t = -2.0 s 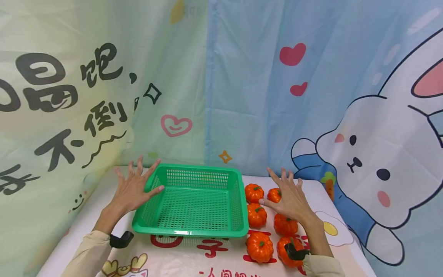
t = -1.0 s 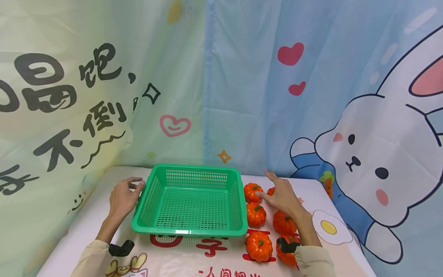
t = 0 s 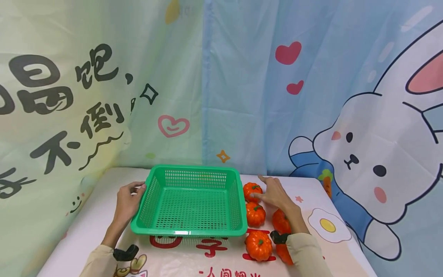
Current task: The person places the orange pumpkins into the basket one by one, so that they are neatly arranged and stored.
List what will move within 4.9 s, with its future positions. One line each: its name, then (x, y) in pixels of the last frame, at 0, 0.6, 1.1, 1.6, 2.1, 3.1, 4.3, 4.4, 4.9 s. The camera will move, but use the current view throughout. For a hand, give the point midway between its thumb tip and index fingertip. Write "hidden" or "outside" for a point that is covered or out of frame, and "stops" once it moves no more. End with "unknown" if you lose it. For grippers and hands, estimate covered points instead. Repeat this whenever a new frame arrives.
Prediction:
small orange pumpkin: (253, 192) (253, 192) (253, 192) (252, 191) (253, 191) (255, 186) stops

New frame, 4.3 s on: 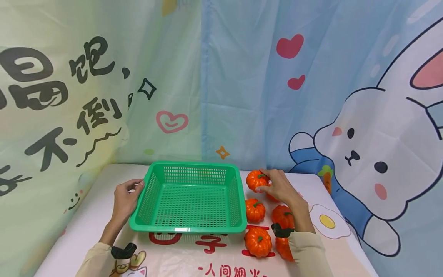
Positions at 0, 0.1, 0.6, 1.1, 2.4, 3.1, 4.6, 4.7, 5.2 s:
small orange pumpkin: (258, 181) (258, 180) (257, 181) (256, 180) (249, 179) (242, 183) (220, 190) (220, 190) (214, 193)
right hand: (262, 178) (262, 178) (262, 178) (260, 177) (252, 177) (245, 180) (224, 187) (224, 187) (218, 191)

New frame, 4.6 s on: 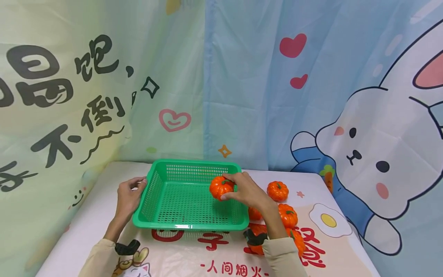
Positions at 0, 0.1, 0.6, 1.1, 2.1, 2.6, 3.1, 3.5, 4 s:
small orange pumpkin: (222, 188) (222, 189) (216, 191) (211, 192) (200, 198) (191, 203) (184, 207) (179, 208) (175, 210)
right hand: (226, 185) (226, 185) (220, 189) (216, 189) (204, 195) (196, 200) (190, 203) (184, 205) (179, 208)

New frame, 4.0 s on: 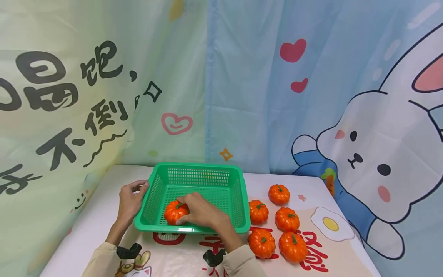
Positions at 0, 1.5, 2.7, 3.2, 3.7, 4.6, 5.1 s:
small orange pumpkin: (176, 213) (167, 217) stops
right hand: (181, 211) (176, 218) (175, 216) (177, 209) (180, 207) (195, 198) (202, 194)

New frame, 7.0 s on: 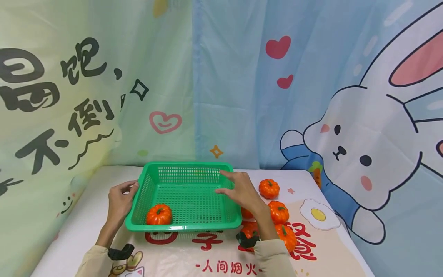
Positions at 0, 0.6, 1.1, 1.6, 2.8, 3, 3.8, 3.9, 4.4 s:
right hand: (222, 179) (239, 177) (251, 177) (259, 179) (272, 182) (273, 182) stops

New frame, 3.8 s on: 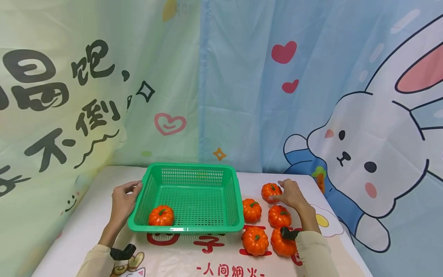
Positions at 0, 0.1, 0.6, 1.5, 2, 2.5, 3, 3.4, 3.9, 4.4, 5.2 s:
small orange pumpkin: (271, 193) (271, 193) (271, 193) (271, 192) (271, 189) (271, 186) (269, 185) (268, 186) (266, 185) (266, 183) (262, 181)
right hand: (277, 189) (277, 189) (277, 189) (277, 189) (276, 188) (275, 184) (274, 183) (272, 183) (271, 183) (269, 182) (266, 181)

